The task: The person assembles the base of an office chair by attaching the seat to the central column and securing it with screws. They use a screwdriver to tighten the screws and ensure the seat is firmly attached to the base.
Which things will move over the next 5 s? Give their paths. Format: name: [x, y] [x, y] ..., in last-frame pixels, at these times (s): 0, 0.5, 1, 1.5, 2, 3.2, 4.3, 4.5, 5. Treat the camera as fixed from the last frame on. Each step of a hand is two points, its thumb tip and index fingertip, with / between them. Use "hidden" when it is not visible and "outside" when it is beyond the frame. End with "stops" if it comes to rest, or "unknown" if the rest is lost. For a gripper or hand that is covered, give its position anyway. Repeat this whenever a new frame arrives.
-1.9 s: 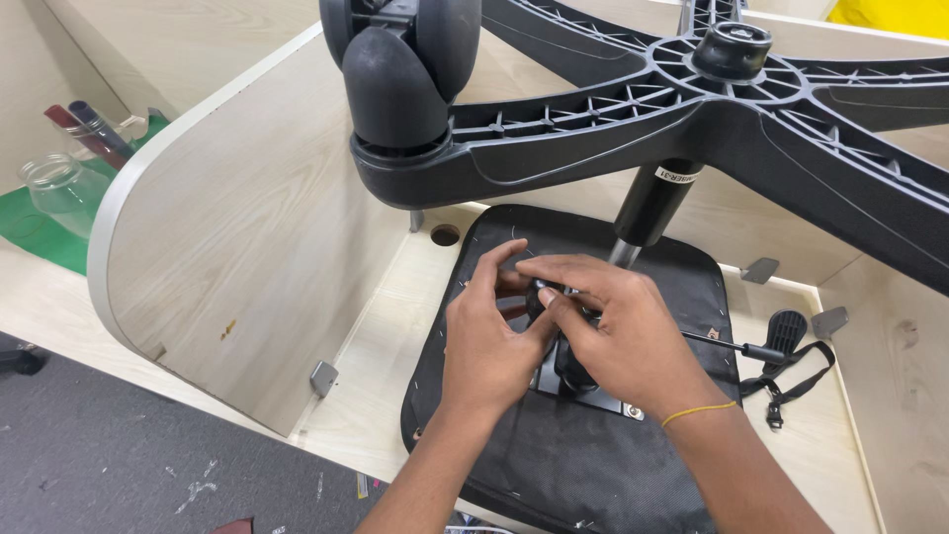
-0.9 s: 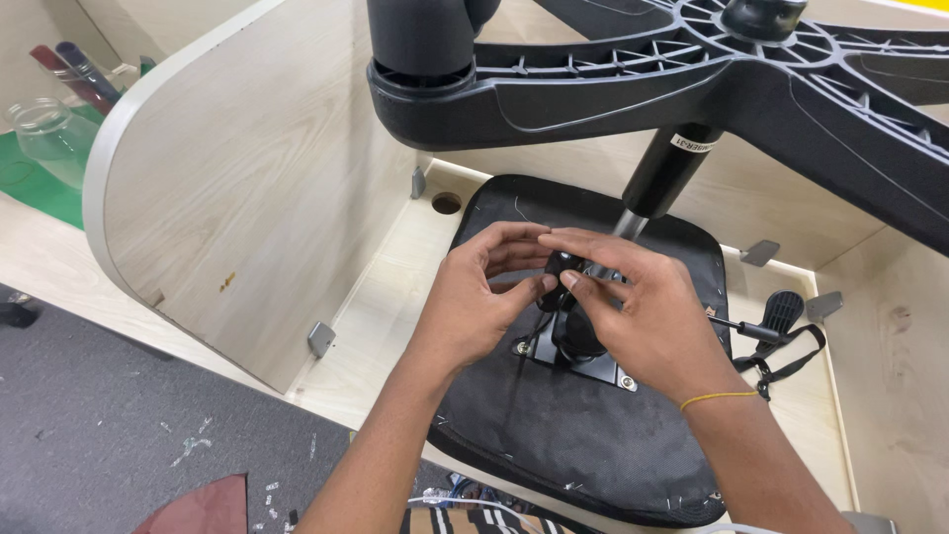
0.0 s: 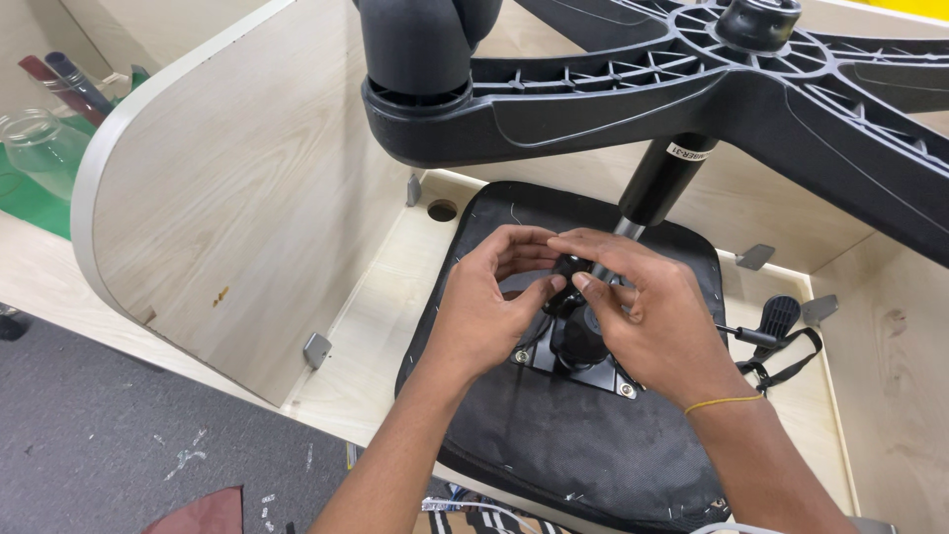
black-handled screwdriver: [565, 288] [564, 289] [564, 291] [564, 291] [566, 291] [551, 271] [578, 266] [587, 273] [578, 275]
left hand: [564, 279]/[556, 241] [564, 283]/[555, 247] [564, 284]/[555, 246] [562, 286]/[554, 249] [563, 286]/[555, 247] [565, 288]/[546, 256] [592, 286]/[566, 252] [597, 292]/[574, 250] [579, 292]/[570, 249]
right hand: [578, 281]/[552, 244] [579, 282]/[552, 246] [578, 283]/[552, 244] [577, 286]/[552, 246] [581, 287]/[556, 245] [534, 276]/[558, 250] [580, 273]/[580, 231] [598, 284]/[585, 242] [598, 277]/[577, 233]

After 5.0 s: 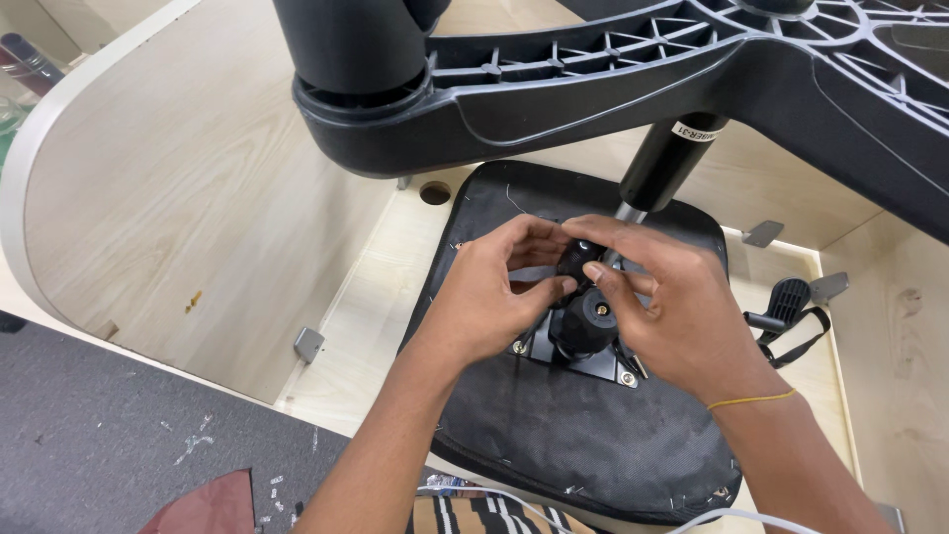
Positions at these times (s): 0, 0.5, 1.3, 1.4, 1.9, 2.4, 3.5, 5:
black-handled screwdriver: [574, 268] [571, 254] [580, 245] [578, 244] [568, 260] [566, 260] [570, 268] [560, 246]
left hand: [575, 286]/[565, 239] [583, 277]/[563, 232] [577, 259]/[581, 215] [572, 263]/[580, 216] [581, 280]/[569, 234] [580, 282]/[562, 232] [587, 291]/[562, 235] [576, 258]/[553, 230]
right hand: [595, 271]/[571, 224] [585, 257]/[567, 207] [580, 250]/[579, 196] [576, 253]/[577, 199] [578, 270]/[566, 215] [576, 273]/[562, 218] [582, 280]/[567, 229] [562, 253]/[555, 210]

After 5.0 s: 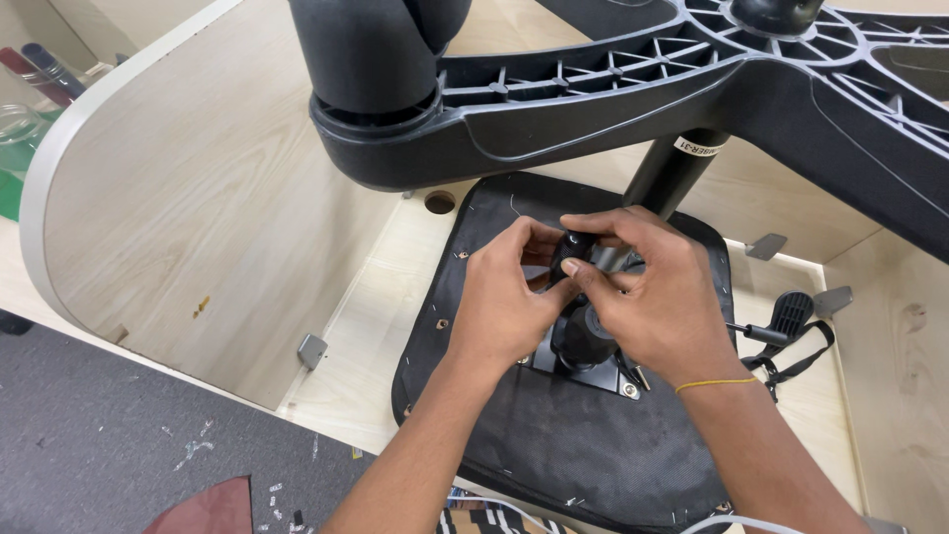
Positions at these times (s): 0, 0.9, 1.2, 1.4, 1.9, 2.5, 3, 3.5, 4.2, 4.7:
black-handled screwdriver: [568, 261] [570, 270] [573, 270] [573, 269] [575, 271] [575, 272] [575, 272] stops
left hand: [583, 273]/[561, 245] [592, 288]/[559, 261] [595, 289]/[562, 261] [595, 290]/[561, 262] [598, 291]/[561, 264] [598, 294]/[561, 267] [598, 292]/[561, 264] [598, 296]/[561, 268] stops
right hand: [570, 268]/[563, 226] [581, 279]/[570, 231] [583, 281]/[573, 231] [585, 281]/[572, 231] [585, 283]/[573, 234] [586, 285]/[574, 234] [588, 288]/[576, 237] [585, 292]/[573, 240] stops

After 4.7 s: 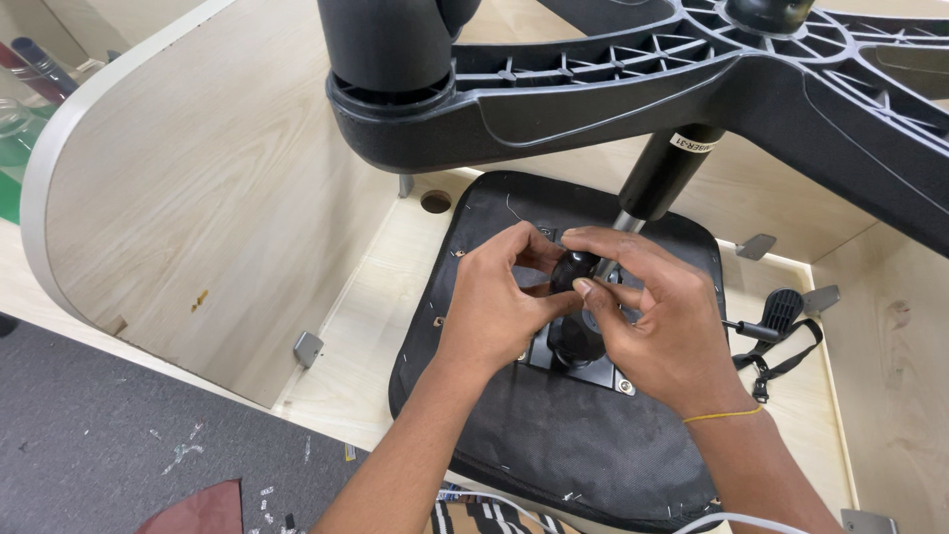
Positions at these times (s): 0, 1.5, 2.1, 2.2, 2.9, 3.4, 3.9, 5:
black-handled screwdriver: [571, 276] [564, 275] [580, 269] [582, 267] [584, 277] [561, 291] [558, 286] [559, 295]
left hand: [590, 297]/[557, 269] [584, 292]/[543, 267] [591, 293]/[564, 260] [589, 290]/[563, 262] [571, 308]/[578, 261] [510, 357]/[522, 349] stops
right hand: [579, 288]/[568, 241] [568, 290]/[556, 239] [582, 285]/[579, 236] [580, 282]/[577, 233] [563, 285]/[592, 249] [560, 287]/[560, 233] [558, 283]/[558, 227] [559, 299]/[558, 237]

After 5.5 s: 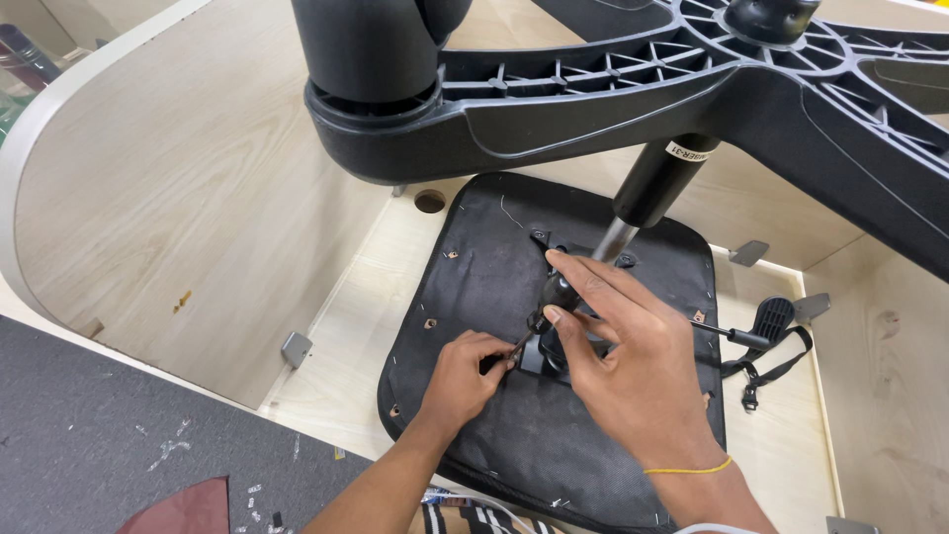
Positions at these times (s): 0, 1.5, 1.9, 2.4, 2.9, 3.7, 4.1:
black-handled screwdriver: [552, 301] [554, 298] [563, 300] [565, 298] [612, 309] [508, 299] [493, 314]
left hand: [508, 362]/[515, 350] [582, 306]/[555, 267] [594, 307]/[557, 277] [585, 308]/[552, 285] [623, 331]/[603, 284] [496, 324]/[485, 316] [489, 335]/[474, 322]
right hand: [552, 316]/[549, 254] [560, 299]/[555, 248] [559, 309]/[559, 263] [555, 304]/[563, 259] [608, 309]/[624, 272] [693, 395]/[685, 373] [650, 366]/[641, 345]

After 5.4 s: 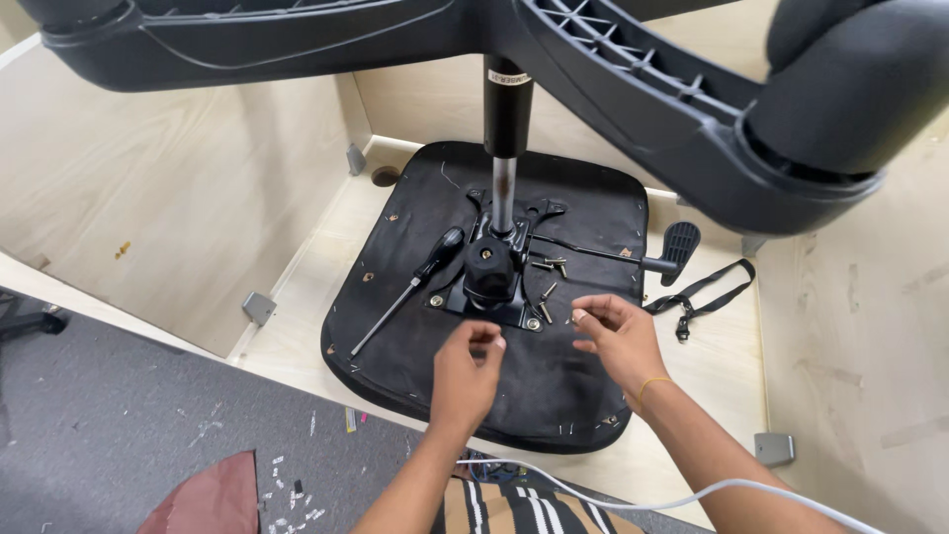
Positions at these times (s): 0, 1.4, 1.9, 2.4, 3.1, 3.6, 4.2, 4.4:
silver screw: [572, 317] [497, 325] [459, 255] [470, 229] [490, 204] stops
silver screw: [546, 313] [543, 333] [553, 336] hidden hidden hidden hidden hidden
left hand: [500, 338]/[496, 330] [508, 335]/[508, 323] [470, 263]/[468, 251] [474, 229]/[478, 226] [490, 203]/[496, 201] [488, 196]/[492, 192] [492, 199]/[497, 192] [496, 202]/[499, 195]
right hand: [578, 315]/[573, 309] [539, 347]/[546, 331] [545, 346]/[562, 338] [553, 304]/[556, 303] [554, 317]/[557, 316] stops

